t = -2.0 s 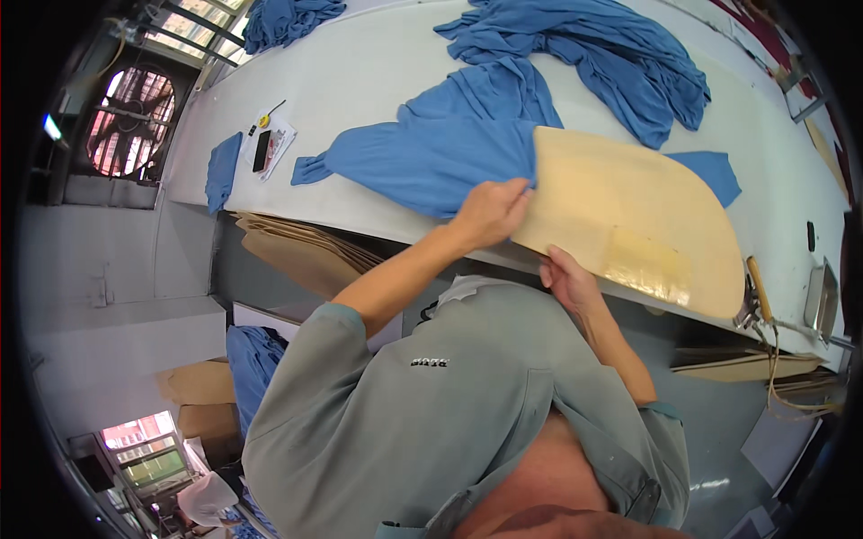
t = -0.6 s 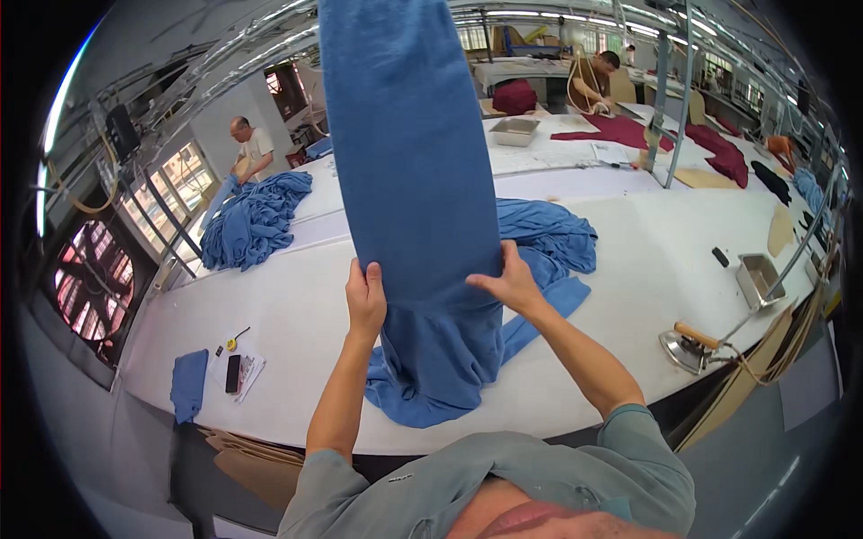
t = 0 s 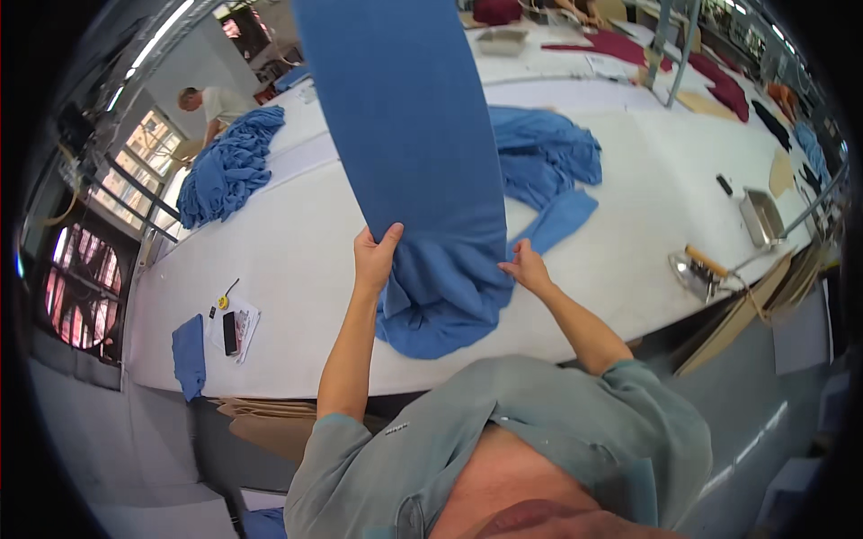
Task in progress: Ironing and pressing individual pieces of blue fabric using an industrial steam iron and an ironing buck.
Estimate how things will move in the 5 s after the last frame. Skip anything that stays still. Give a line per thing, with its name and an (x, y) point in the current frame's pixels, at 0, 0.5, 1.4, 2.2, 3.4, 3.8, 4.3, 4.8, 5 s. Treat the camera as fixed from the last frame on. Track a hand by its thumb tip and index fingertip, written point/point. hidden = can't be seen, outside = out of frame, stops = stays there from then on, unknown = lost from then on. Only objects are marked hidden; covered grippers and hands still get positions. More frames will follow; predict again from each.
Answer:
wooden sleeve board: hidden (179, 53) outside outside (639, 215) (638, 221) (643, 215) stops
blue long-sleeved shirt: (434, 229) (406, 239) (382, 253) (417, 249) (442, 305) (438, 310) (449, 317) (446, 321) (447, 312)
pile of blue shirts: (546, 151) (546, 151) (546, 151) (546, 151) (546, 151) (546, 151) (546, 151) (514, 152) (511, 160)
left hand: (394, 229)/(398, 225) (323, 233)/(335, 224) (377, 315)/(376, 290) (363, 284)/(371, 273) (415, 367)/(417, 383) (453, 361)/(444, 356) (452, 367)/(448, 342) (437, 380)/(432, 355) (433, 385)/(426, 361)
right hand: (500, 263)/(517, 251) (488, 248)/(500, 216) (510, 302)/(518, 297) (498, 335)/(499, 327) (456, 369)/(456, 383) (457, 383)/(459, 408) (480, 267)/(488, 239) (539, 214)/(541, 205) (610, 207)/(616, 203)

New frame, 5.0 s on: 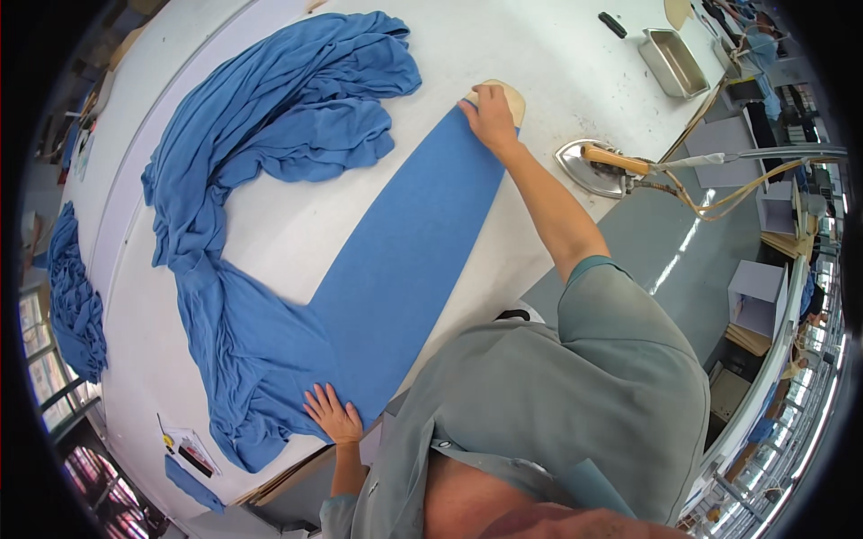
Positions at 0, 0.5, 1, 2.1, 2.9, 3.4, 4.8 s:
blue long-sleeved shirt: (310, 344) (315, 339) (317, 335) (314, 361) stops
steam iron with wooden handle: (599, 167) (599, 167) (599, 167) (441, 197) (389, 382) (465, 157) (452, 222)
right hand: (446, 107)/(455, 96) (498, 78)/(513, 76) (493, 97)/(515, 88) (442, 182)/(464, 172) (405, 388)/(406, 376) (455, 155)/(477, 145) (425, 234)/(425, 236)

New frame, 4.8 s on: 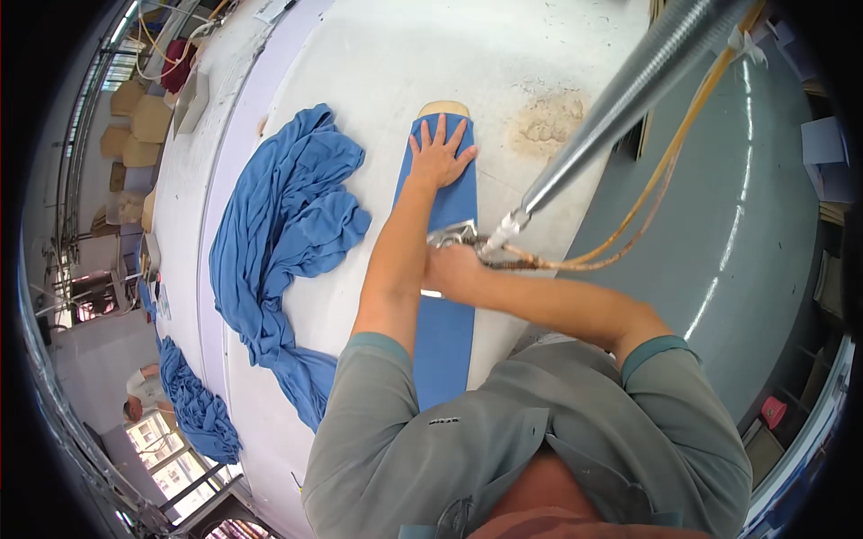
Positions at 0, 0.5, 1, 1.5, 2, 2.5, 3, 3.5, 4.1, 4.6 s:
wooden sleeve board: (444, 109) (444, 109) (444, 109) (444, 111) (443, 93) (333, 18) (422, 75) (452, 105) stops
blue long-sleeved shirt: (438, 344) (438, 344) (438, 344) (373, 382) (371, 420) (327, 466) (381, 375) (409, 377) stops
steam iron with wooden handle: (453, 251) (454, 113) (548, 111) (583, 111) (583, 111) (583, 111) (583, 111) (583, 111) (571, 134) (387, 363)
left hand: (469, 150)/(455, 124) (362, 202)/(366, 197) (432, 394)/(414, 390) (466, 427)/(443, 429) (460, 439)/(437, 439) (333, 445)/(331, 442) (362, 404)/(365, 409) (378, 413)/(381, 417) (398, 410)/(389, 418) (428, 408)/(402, 421)
right hand: (434, 272)/(437, 272) (457, 110)/(469, 98) (508, 104)/(515, 68) (450, 99)/(465, 96) (418, 66)/(439, 70) outside (410, 66)/(438, 61) (438, 111)/(465, 84) (567, 122)/(588, 109) (389, 353)/(388, 338)

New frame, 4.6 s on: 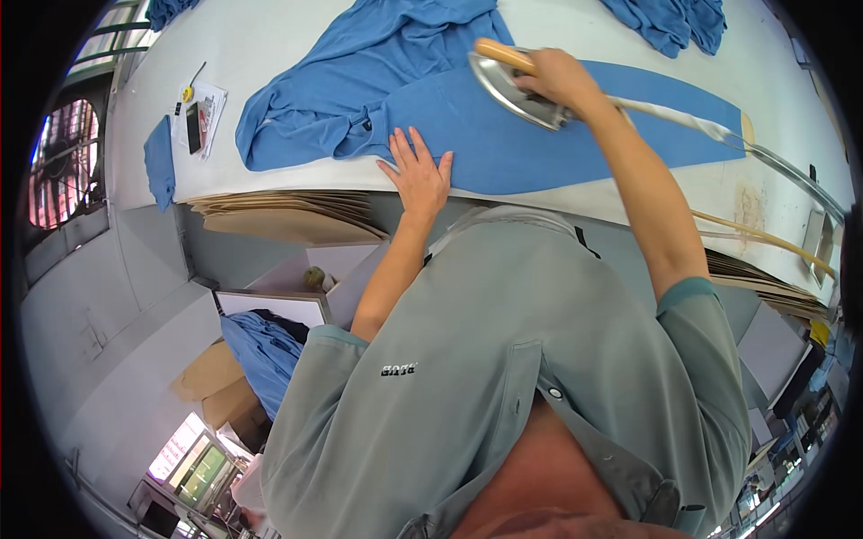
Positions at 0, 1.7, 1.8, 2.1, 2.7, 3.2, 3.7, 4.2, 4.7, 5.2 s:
wooden sleeve board: (747, 132) (747, 132) (747, 132) (747, 132) (747, 132) (747, 132) (747, 132) (747, 132) (780, 164) (331, 75)
blue long-sleeved shirt: (425, 108) (425, 108) (425, 108) (425, 108) (425, 108) (428, 115) (469, 112) (453, 113) (503, 56) (478, 84)
steam iron with wooden handle: (515, 84) (722, 119) (729, 124) (754, 160) (724, 115) (503, 85) (624, 118) (755, 154) (769, 226) (769, 226)
left hand: (448, 154)/(408, 132) (582, 89)/(585, 68) (616, 95)/(623, 74) (716, 160)/(730, 144) (545, 65)/(539, 57) (341, 157)/(350, 151) (404, 93)/(393, 85) (385, 105)/(373, 94) (392, 13)/(370, 2) (451, 56)/(427, 30)
right hand: (526, 82)/(539, 76) (710, 118)/(718, 129) (724, 124)/(732, 136) (753, 166)/(757, 179) (718, 117)/(725, 128) (498, 92)/(509, 86) (616, 126)/(634, 128) (751, 154)/(757, 168) (724, 104)/(737, 76) (638, 101)/(615, 73)

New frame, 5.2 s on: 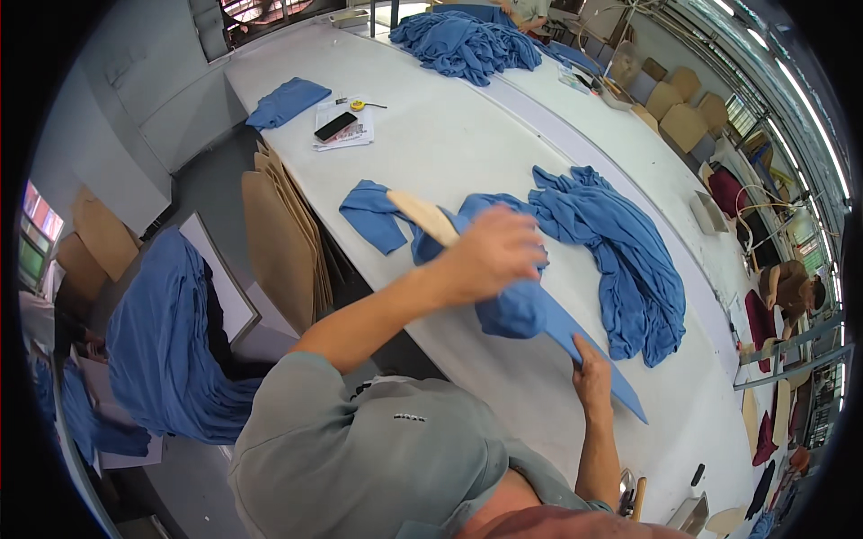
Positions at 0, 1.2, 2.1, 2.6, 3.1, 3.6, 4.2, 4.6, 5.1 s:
wooden sleeve board: (423, 216) (462, 349) (530, 421) (313, 325) (345, 344) (372, 376) (509, 345) stops
blue long-sleeved shirt: (512, 296) (563, 282) (520, 305) (142, 362) (190, 374) (205, 276) stops
pile of blue shirts: (620, 249) (620, 249) (620, 249) (620, 249) (620, 249) (620, 249) (620, 249) (617, 265) (581, 246)
left hand: (530, 271)/(533, 254) (385, 325)/(392, 347) (339, 344)/(360, 358) unknown
right hand: (578, 366)/(577, 342) (514, 385)/(509, 376) (605, 403)/(591, 400) (289, 218)/(294, 214) (321, 277)/(325, 282) (461, 353)/(483, 373) (566, 369)/(568, 374) (662, 276)/(672, 271) (491, 330)/(498, 336)

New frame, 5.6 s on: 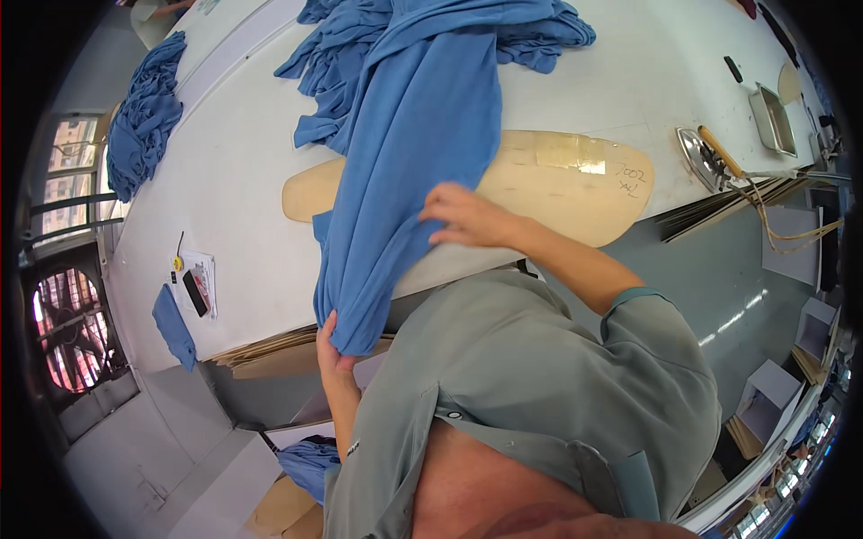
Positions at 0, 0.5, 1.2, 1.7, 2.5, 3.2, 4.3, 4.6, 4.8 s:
wooden sleeve board: (506, 186) (506, 186) (506, 186) (506, 186) (506, 186) (500, 198) (457, 177) (360, 238) (379, 238)
pile of blue shirts: (391, 47) (412, 48) (329, 110) (329, 110) (405, 36) outside stops
blue long-sleeved shirt: (398, 189) (336, 291) (268, 360) (275, 286) (331, 231) (307, 233) (247, 68) (190, 103) (194, 101)
left hand: (333, 317)/(342, 307) (264, 434)/(266, 418) (214, 463)/(208, 450) (186, 256)/(191, 245) (318, 221)/(314, 222) (221, 144)/(223, 146) (404, 40)/outside (143, 139)/(160, 126) (136, 176)/(152, 155)
right hand: (440, 242)/(426, 221) outside (354, 282)/(345, 278) (378, 234)/(373, 249) (435, 17)/outside (556, 168)/(582, 175) outside/(422, 1) (356, 151)/(334, 128) (285, 10)/outside

